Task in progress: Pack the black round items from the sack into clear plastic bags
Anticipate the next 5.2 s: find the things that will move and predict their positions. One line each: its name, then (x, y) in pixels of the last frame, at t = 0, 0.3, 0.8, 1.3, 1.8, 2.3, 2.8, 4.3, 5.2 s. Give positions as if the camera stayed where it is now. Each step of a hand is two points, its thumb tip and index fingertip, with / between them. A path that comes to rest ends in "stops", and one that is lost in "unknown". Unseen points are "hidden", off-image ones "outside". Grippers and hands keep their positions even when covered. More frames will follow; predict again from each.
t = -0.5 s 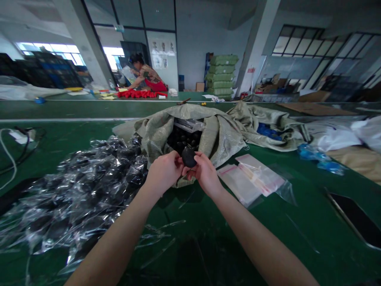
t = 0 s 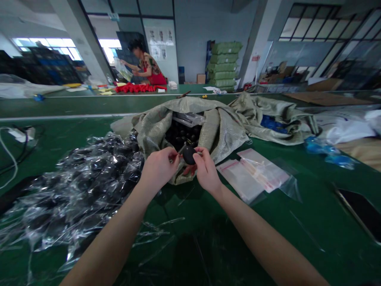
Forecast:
black round item: (189, 155) (189, 155) (198, 160) (200, 159) (202, 158) (200, 160) (196, 156) (203, 153) (196, 153)
clear plastic bag: (180, 157) (182, 153) (187, 156) (188, 159) (186, 156) (187, 156) (184, 158) (187, 149) (184, 156)
left hand: (178, 156)/(177, 158) (177, 155)/(177, 156) (182, 158)/(183, 154) (183, 161)/(185, 154) (179, 155)/(175, 161) (180, 155)/(175, 163) (176, 154)/(172, 159) (179, 157)/(179, 155) (176, 154)/(172, 152)
right hand: (194, 153)/(193, 153) (194, 154)/(193, 152) (185, 157)/(189, 162) (189, 157)/(191, 159) (191, 156)/(194, 158) (190, 158)/(195, 158) (192, 164)/(197, 151) (201, 164)/(205, 145) (193, 160)/(199, 147)

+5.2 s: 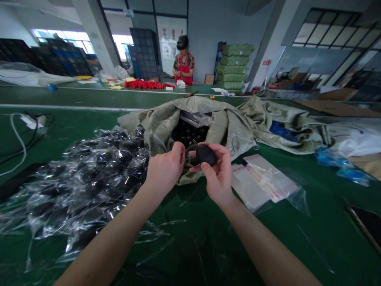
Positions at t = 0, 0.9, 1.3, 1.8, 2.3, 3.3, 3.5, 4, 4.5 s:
black round item: (206, 156) (192, 160) (190, 162) (188, 162) (188, 160) (190, 165) (190, 164) (193, 157) (196, 152)
clear plastic bag: (190, 156) (185, 156) (185, 156) (186, 158) (186, 156) (189, 159) (189, 158) (187, 145) (188, 142)
left hand: (183, 155)/(178, 151) (183, 154)/(181, 149) (183, 151)/(181, 154) (184, 151)/(183, 155) (183, 151)/(180, 156) (187, 153)/(181, 156) (187, 152)/(182, 156) (192, 156)/(187, 153) (193, 159)/(191, 160)
right hand: (202, 163)/(209, 149) (187, 171)/(195, 153) (188, 170)/(186, 154) (186, 168)/(186, 156) (186, 168)/(187, 155) (188, 170)/(185, 159) (189, 170)/(186, 159) (195, 162)/(198, 155) (197, 158)/(204, 157)

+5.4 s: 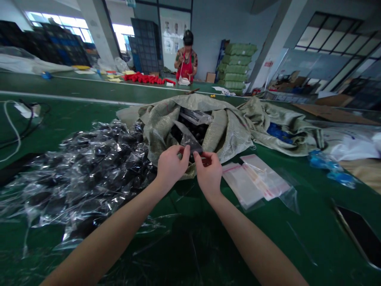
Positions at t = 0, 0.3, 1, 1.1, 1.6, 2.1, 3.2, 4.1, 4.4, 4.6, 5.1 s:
black round item: (194, 149) (194, 150) (195, 150) (194, 150) (197, 155) (202, 163) (201, 185) (202, 195) (205, 198) (206, 197) (194, 196)
clear plastic bag: (189, 140) (189, 141) (193, 150) (193, 150) (197, 158) (202, 166) (201, 185) (202, 193) (205, 196) (206, 194) (196, 194)
left hand: (188, 147)/(187, 153) (184, 147)/(185, 153) (191, 155)/(188, 164) (190, 155)/(187, 164) (190, 156)/(188, 166) (192, 165)/(189, 174) (190, 176)/(190, 187) (192, 179)/(186, 190) (199, 185)/(199, 184) (201, 184)/(201, 185) (195, 178)/(195, 179)
right hand: (196, 153)/(201, 155) (197, 153)/(201, 156) (199, 150)/(201, 155) (201, 149)/(202, 155) (204, 151)/(203, 154) (215, 150)/(213, 155) (213, 172)/(211, 176) (209, 171)/(211, 178) (211, 176)/(214, 182) (214, 176)/(218, 183) (205, 201)/(207, 197)

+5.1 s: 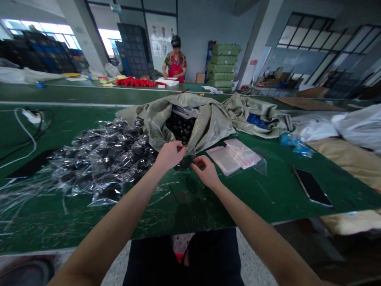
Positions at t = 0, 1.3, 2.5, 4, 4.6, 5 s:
black round item: (185, 162) (189, 162) (187, 168) (190, 170) (191, 165) (191, 164)
clear plastic bag: (186, 160) (189, 156) (187, 164) (190, 168) (191, 163) (191, 163)
left hand: (185, 148)/(185, 151) (183, 161)/(183, 162) (183, 158)/(181, 159) (200, 154)/(197, 155) (189, 141)/(188, 142) (174, 141)/(170, 145)
right hand: (193, 164)/(194, 163) (197, 154)/(200, 156) (195, 157)/(195, 160) (199, 157)/(196, 156) (200, 154)/(198, 156) (202, 154)/(201, 154)

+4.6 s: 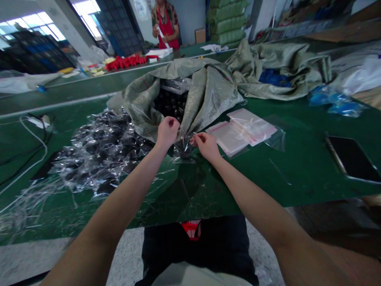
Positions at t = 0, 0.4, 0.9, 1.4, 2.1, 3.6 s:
left hand: (177, 122)/(178, 123) (159, 125)/(156, 130) (180, 144)/(180, 144) (176, 145)/(177, 146) (175, 140)/(173, 135) (177, 145)/(177, 146)

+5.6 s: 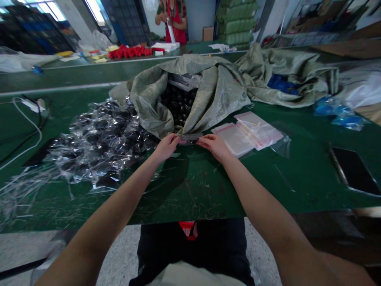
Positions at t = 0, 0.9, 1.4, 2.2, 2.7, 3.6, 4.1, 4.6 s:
black round item: (189, 141) (196, 144) (195, 144) (194, 144) (194, 145) (197, 141) (198, 139) (197, 138)
clear plastic bag: (189, 141) (196, 144) (195, 144) (194, 144) (194, 145) (197, 141) (198, 139) (197, 138)
right hand: (200, 139)/(202, 139) (207, 137)/(207, 137) (206, 138)/(206, 138) (207, 139)/(207, 138) (206, 140)/(207, 138) (206, 138)/(207, 139) (204, 138)/(206, 140) (206, 138)/(210, 134)

